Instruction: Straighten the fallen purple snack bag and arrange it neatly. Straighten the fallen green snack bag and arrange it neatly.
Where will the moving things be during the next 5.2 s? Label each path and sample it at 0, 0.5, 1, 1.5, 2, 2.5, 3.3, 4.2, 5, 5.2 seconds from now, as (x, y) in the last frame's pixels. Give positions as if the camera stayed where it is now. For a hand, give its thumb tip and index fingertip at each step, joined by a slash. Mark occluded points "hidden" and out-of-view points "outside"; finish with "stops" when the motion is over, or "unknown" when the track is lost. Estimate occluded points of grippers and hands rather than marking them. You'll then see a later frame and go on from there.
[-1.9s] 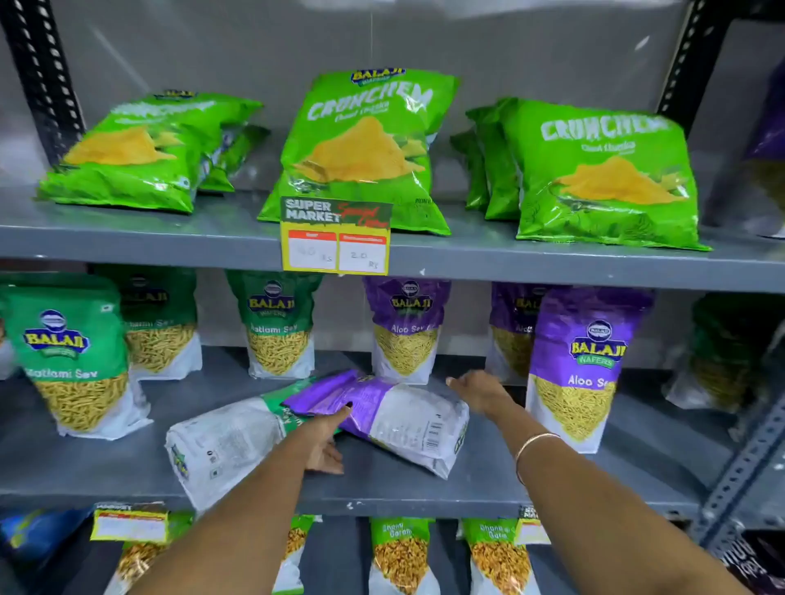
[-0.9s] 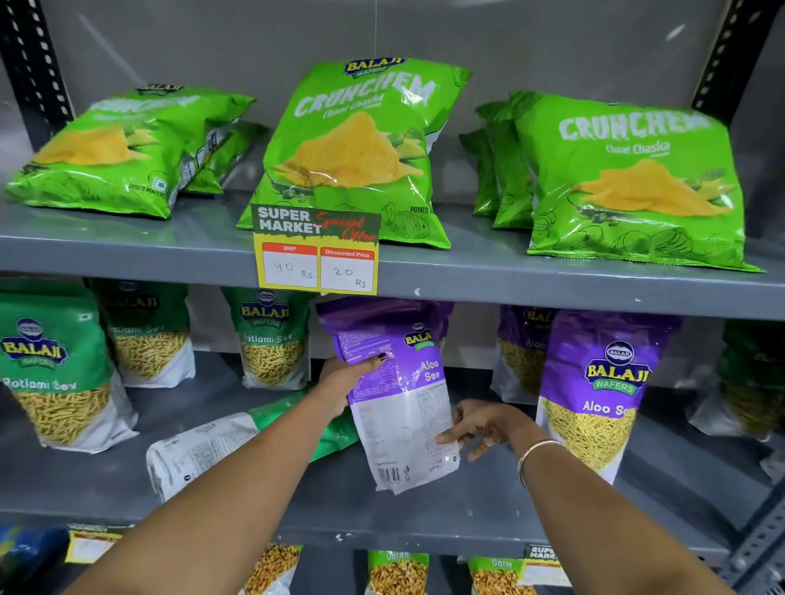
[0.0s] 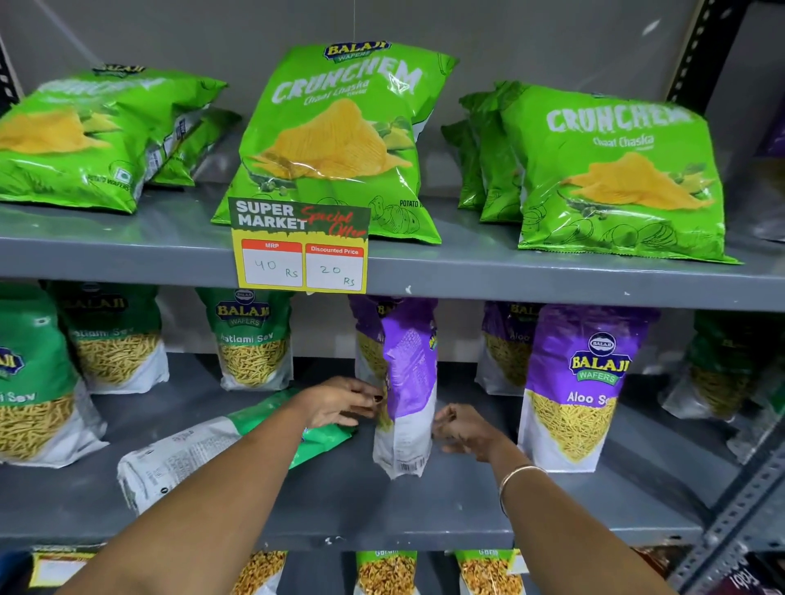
purple Aloo Sev snack bag: (407, 386) (405, 380) (414, 376) (422, 373) stops
green Ratlami Sev snack bag: (227, 447) (227, 447) (227, 447) (244, 450) (212, 468) (208, 381) (207, 383) (244, 376) (229, 373) (228, 372)
left hand: (375, 409)/(379, 397) (400, 401)/(387, 385) (411, 406)/(374, 385) (307, 401)/(283, 391) (188, 449)/(175, 460) (193, 433)/(200, 404) (176, 432)/(175, 436) (212, 413)/(215, 391) (219, 414)/(203, 392) (203, 422)/(186, 410)
right hand: (430, 437)/(433, 422) (418, 425)/(422, 405) (433, 428)/(423, 397) (416, 469)/(426, 482) (284, 427)/(286, 433) (256, 352)/(277, 340) (237, 425)/(249, 411) (266, 428)/(287, 404) (252, 420)/(266, 390) (269, 439)/(283, 424)

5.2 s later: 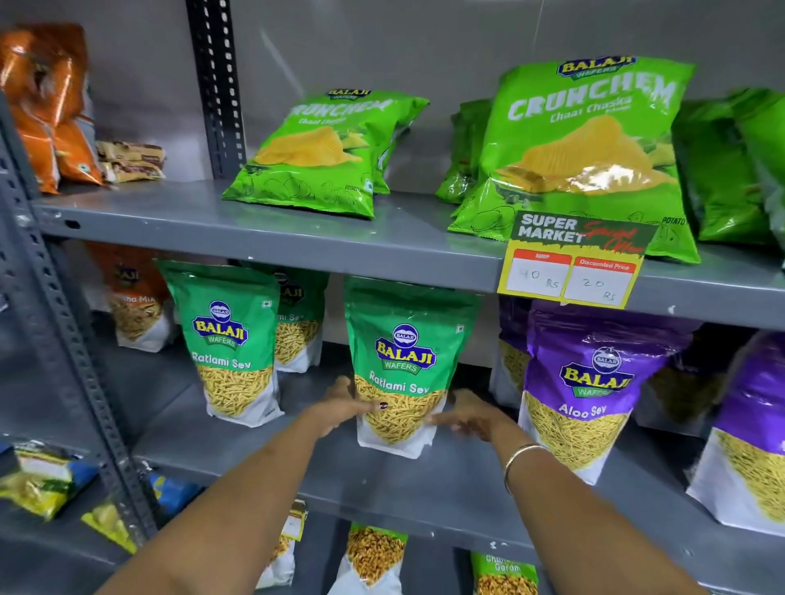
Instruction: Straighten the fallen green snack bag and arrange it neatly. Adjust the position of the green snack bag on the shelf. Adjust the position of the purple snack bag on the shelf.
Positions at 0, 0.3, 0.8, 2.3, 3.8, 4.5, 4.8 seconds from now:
green Ratlami Sev snack bag: (402, 366) (404, 363) (404, 363) (399, 365) (392, 404) (383, 408) (383, 408)
green Ratlami Sev snack bag: (227, 343) (227, 343) (227, 342) (205, 377) stops
left hand: (375, 408)/(353, 394) (248, 415)/(230, 439) (212, 404)/(212, 383) (308, 465)/(308, 466) (358, 476)/(353, 435) (514, 487)/(507, 480) (580, 456)/(536, 424)
right hand: (430, 434)/(439, 422) (343, 448)/(345, 458) (229, 408)/(261, 379) (379, 459)/(415, 455) (394, 475)/(422, 439) (574, 476)/(608, 461) (597, 458)/(604, 423)

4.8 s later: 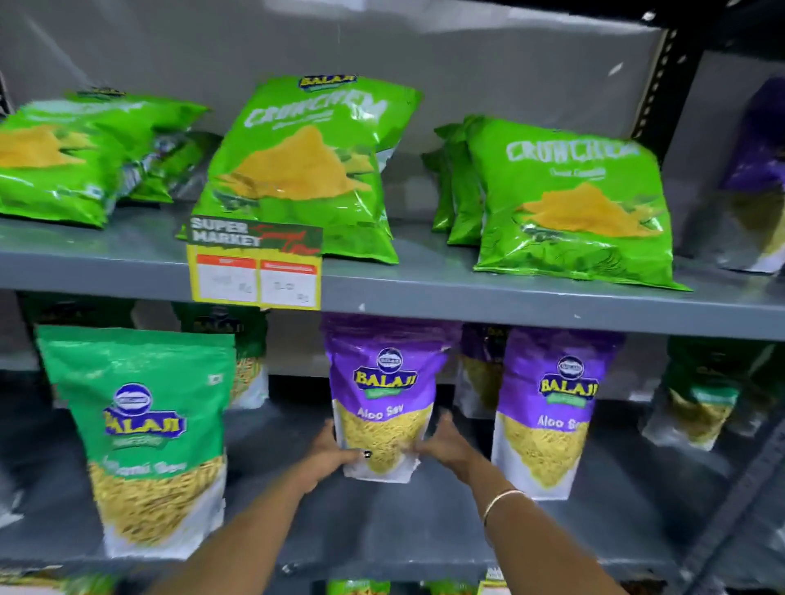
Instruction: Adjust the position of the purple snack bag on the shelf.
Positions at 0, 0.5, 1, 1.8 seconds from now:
purple Aloo Sev snack bag: (384, 397) (381, 427) (382, 446) (377, 442)
left hand: (377, 457)/(351, 430) (373, 501)/(362, 456) (364, 530)/(359, 475) (444, 565)/(442, 576)
right hand: (399, 455)/(417, 420) (389, 493)/(395, 441) (398, 513)/(397, 473) (509, 495)/(529, 499)

